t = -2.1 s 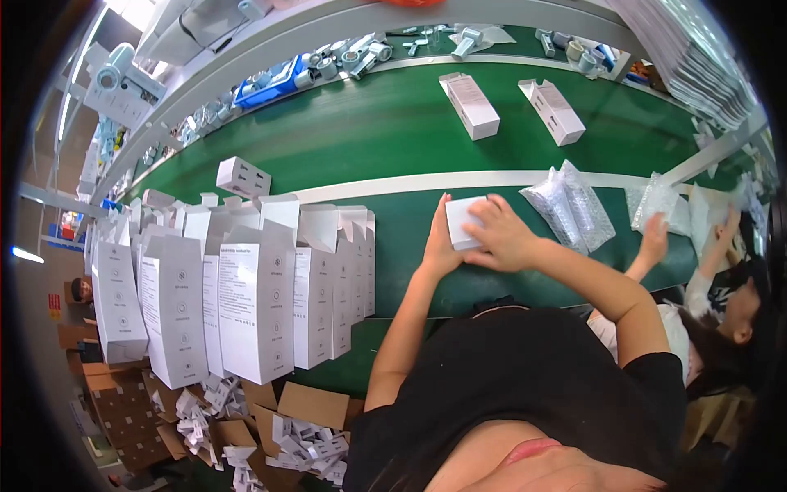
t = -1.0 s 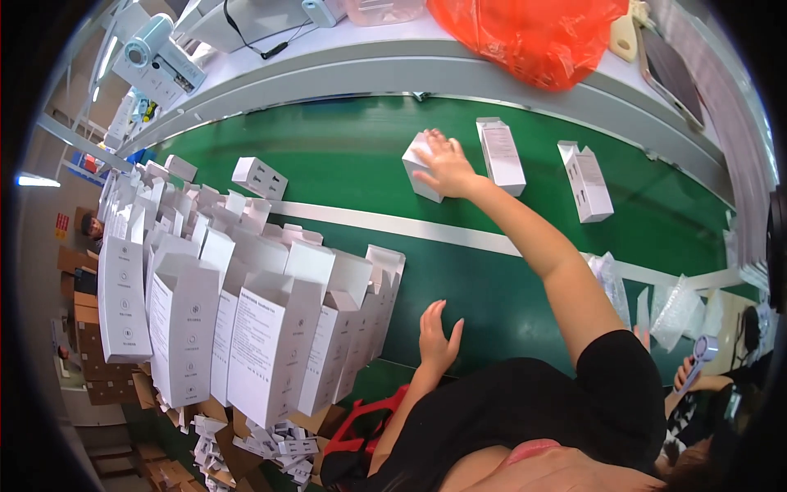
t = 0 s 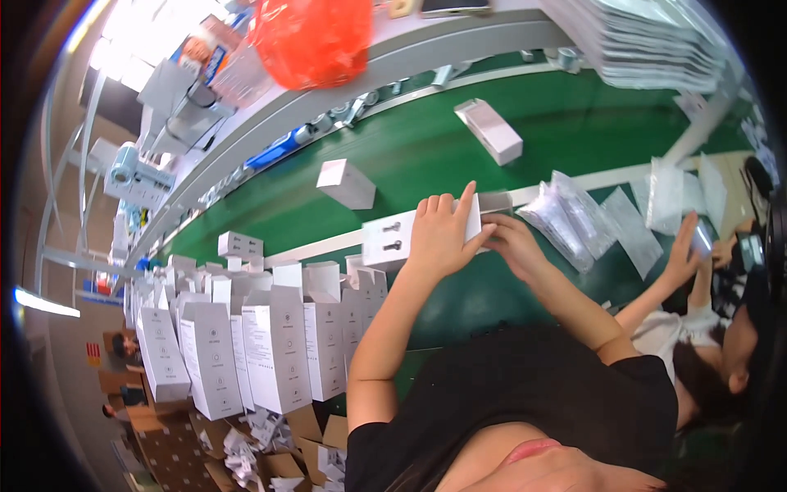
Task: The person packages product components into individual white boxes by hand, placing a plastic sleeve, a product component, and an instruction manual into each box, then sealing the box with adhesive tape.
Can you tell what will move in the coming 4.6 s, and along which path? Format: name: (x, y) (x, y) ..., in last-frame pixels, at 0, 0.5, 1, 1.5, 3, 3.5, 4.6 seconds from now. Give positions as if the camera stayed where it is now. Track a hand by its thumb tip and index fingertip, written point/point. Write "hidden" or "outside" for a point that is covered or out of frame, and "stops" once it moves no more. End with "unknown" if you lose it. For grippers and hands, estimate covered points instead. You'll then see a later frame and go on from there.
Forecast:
white product box: (416, 234) (467, 241) (471, 241) (458, 252) (435, 272) (449, 265) (458, 265)
bubble-wrapped handheld fan: (556, 230) (556, 230) (551, 220) (552, 227) (459, 265) (471, 261) hidden
left hand: (486, 228)/(464, 188) (523, 267)/(521, 228) (450, 214)/(451, 193) (447, 230)/(443, 210) (453, 274)/(437, 245) (467, 281)/(455, 262) (478, 281)/(467, 255)
right hand: (493, 225)/(478, 218) (495, 258)/(489, 246) (556, 244)/(569, 218) (557, 246)/(554, 227) (465, 282)/(457, 269) (485, 274)/(478, 263) (493, 262)/(481, 234)

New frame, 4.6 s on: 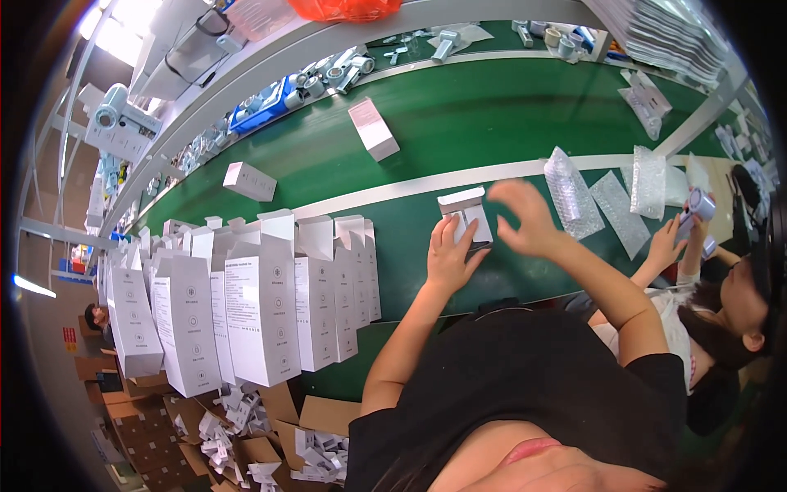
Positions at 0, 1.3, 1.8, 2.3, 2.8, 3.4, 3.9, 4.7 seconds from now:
white product box: (467, 220) (488, 231) (484, 132) (353, 133) stops
white product box: (374, 129) (374, 129) (374, 129) (330, 124) (448, 147) (428, 193) (462, 171) (505, 228)
small bagged accessory bundle: hidden hidden hidden hidden hidden hidden (510, 202) (610, 200)
left hand: (478, 246)/(470, 217) (486, 254)/(455, 209) (368, 152)/(328, 159) (337, 158)/(320, 179) (458, 226)/(412, 194) (515, 185)/(486, 155) (527, 210)/(493, 181) (460, 195)/(462, 195)
right hand: (498, 224)/(490, 193) (479, 256)/(452, 232) (473, 129)/(455, 102) (479, 165)/(471, 140) (463, 214)/(474, 161) (508, 189)/(491, 178) (501, 194)/(483, 191) (607, 208)/(609, 193)

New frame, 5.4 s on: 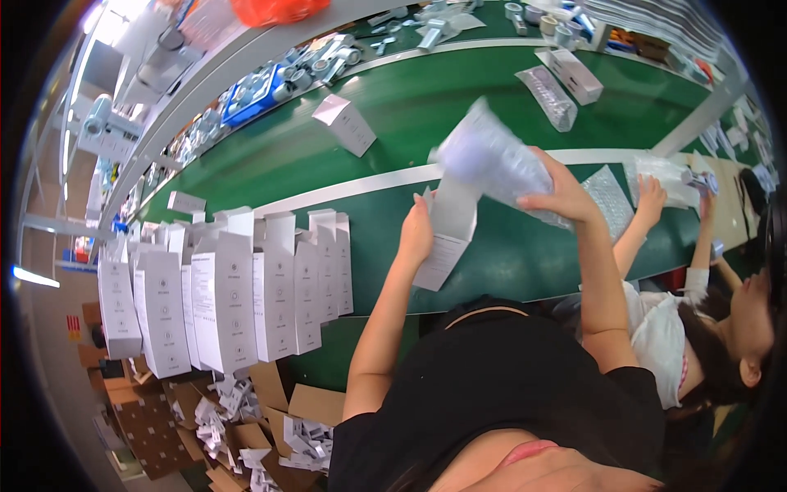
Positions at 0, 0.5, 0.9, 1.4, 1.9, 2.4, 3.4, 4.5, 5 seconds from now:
white product box: (445, 236) (425, 235) (421, 231) (432, 218) (448, 219) (438, 218) (432, 205) stops
bubble-wrapped handheld fan: (498, 162) (473, 185) (451, 186) (407, 180) (449, 201) (438, 200) (445, 214) (445, 206) hidden
left hand: (414, 197)/(432, 200) (434, 205)/(448, 186) (419, 220)/(428, 196) (402, 220)/(402, 199) (431, 229)/(426, 204) (428, 221)/(406, 199) (446, 231)/(447, 218) (460, 225)/(448, 202) (461, 231)/(452, 204)
right hand: (531, 202)/(524, 166) (489, 212)/(473, 207) (464, 168)/(454, 157) (436, 161)/(421, 145) (450, 185)/(446, 177) (447, 188)/(449, 190) (459, 206)/(450, 196) (472, 207)/(466, 190) (469, 202)/(456, 168)

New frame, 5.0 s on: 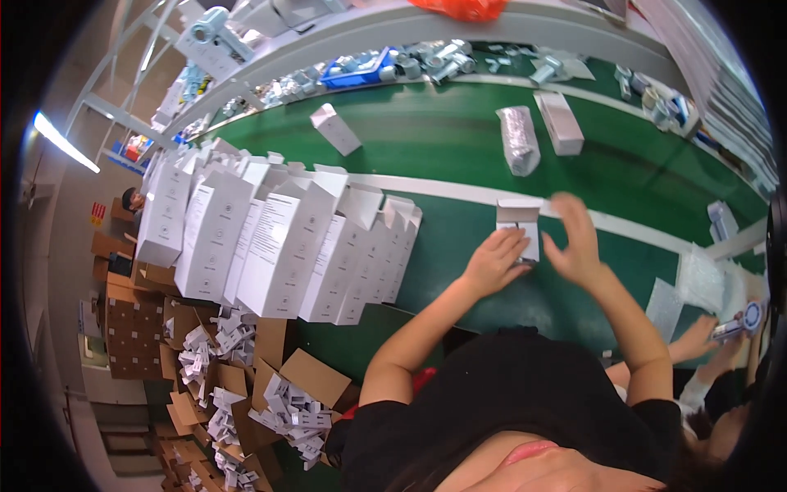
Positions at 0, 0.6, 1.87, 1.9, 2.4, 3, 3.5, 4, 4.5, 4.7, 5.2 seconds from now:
white product box: (518, 234) (511, 241) (469, 125) stops
white product box: (559, 123) (559, 123) (559, 123) (496, 77) (480, 118) (522, 126) (459, 148) (429, 221) (408, 216) (429, 216) (496, 219)
bubble-wrapped handheld fan: (519, 140) (519, 140) (519, 140) (519, 140) (519, 140) (519, 140) (519, 140) (412, 128) (433, 121) (426, 149) (511, 175)
left hand: (526, 264)/(528, 237) (523, 270)/(501, 219) (471, 247)/(463, 231) (473, 243)/(466, 227) (475, 146)/(455, 149) (542, 219)/(539, 176) (470, 200)/(456, 174) (435, 258)/(444, 235) (430, 222)/(448, 218) (455, 204)/(470, 210) (500, 220)/(517, 204)
right hand: (546, 240)/(547, 206) (516, 262)/(508, 232) (522, 134)/(542, 104) (512, 132)/(535, 103) (510, 221)/(518, 189) (537, 192)/(522, 183) (552, 162)/(539, 147) (417, 137)/(437, 132) (511, 153)/(491, 139) (537, 171)/(516, 152) (539, 239)/(520, 234)

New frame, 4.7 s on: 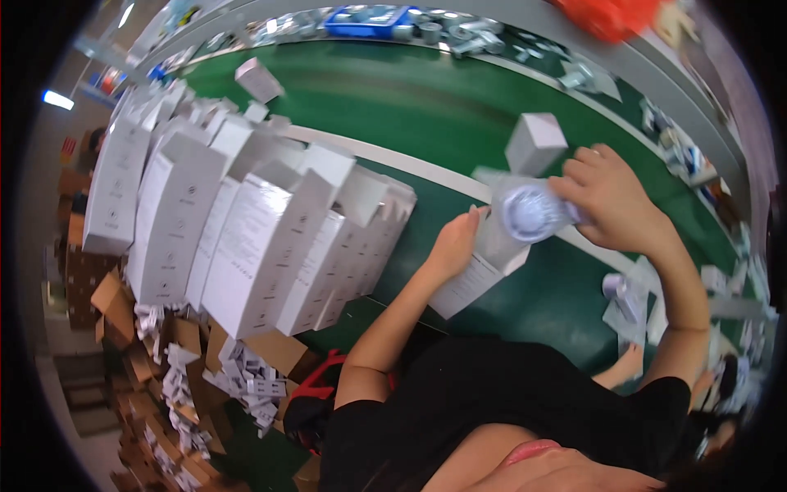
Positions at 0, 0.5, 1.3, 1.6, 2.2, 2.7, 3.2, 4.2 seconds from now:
white product box: (482, 266) (539, 275) (515, 255) (510, 256) (502, 231) (502, 244) (501, 252) (506, 249)
bubble-wrapped handheld fan: (532, 208) (590, 249) (534, 274) (530, 273) hidden hidden hidden hidden
small bagged accessory bundle: hidden hidden (572, 296) (569, 295) (542, 306) (548, 253) (511, 272) (509, 262)
left hand: (474, 211)/(483, 216) (518, 242)/(536, 224) (502, 285)/(503, 273) (491, 283)/(495, 273) (507, 257)/(524, 236) (489, 277)/(494, 272) (491, 282)/(496, 278) (504, 278)/(508, 258)
right hand: (581, 213)/(569, 187) (557, 279)/(540, 269) (585, 251)/(553, 263) (586, 255)/(559, 258) (555, 282)/(529, 278) (554, 237)/(538, 222) (522, 263)/(517, 251) (529, 275)/(533, 263)

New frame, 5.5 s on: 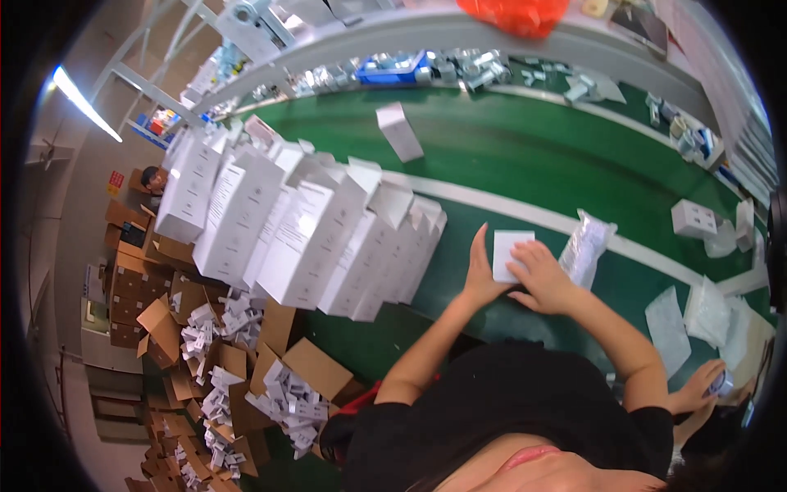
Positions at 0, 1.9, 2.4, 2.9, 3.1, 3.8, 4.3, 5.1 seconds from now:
white product box: (513, 256) (444, 142) stops
white product box: (694, 219) (644, 199) (595, 159) (559, 240) (525, 242) (516, 226) (486, 230) (518, 238)
bubble-wrapped handheld fan: (587, 248) (587, 248) (587, 248) (587, 248) (587, 248) (587, 248) (584, 249) (527, 246)
left hand: (516, 272)/(489, 228) (516, 282)/(517, 266) (553, 189)/(511, 161) (533, 226)/(525, 202) (561, 263)/(542, 225) (494, 196)/(485, 176) (466, 212)/(476, 204) (514, 258)/(518, 224)
right hand: (516, 289)/(511, 263) (657, 211)/(659, 207) (559, 245)/(560, 223) (565, 265)/(561, 248) (537, 269)/(530, 259) (605, 258)/(609, 249) (580, 258)/(589, 250) (557, 266)/(543, 247)

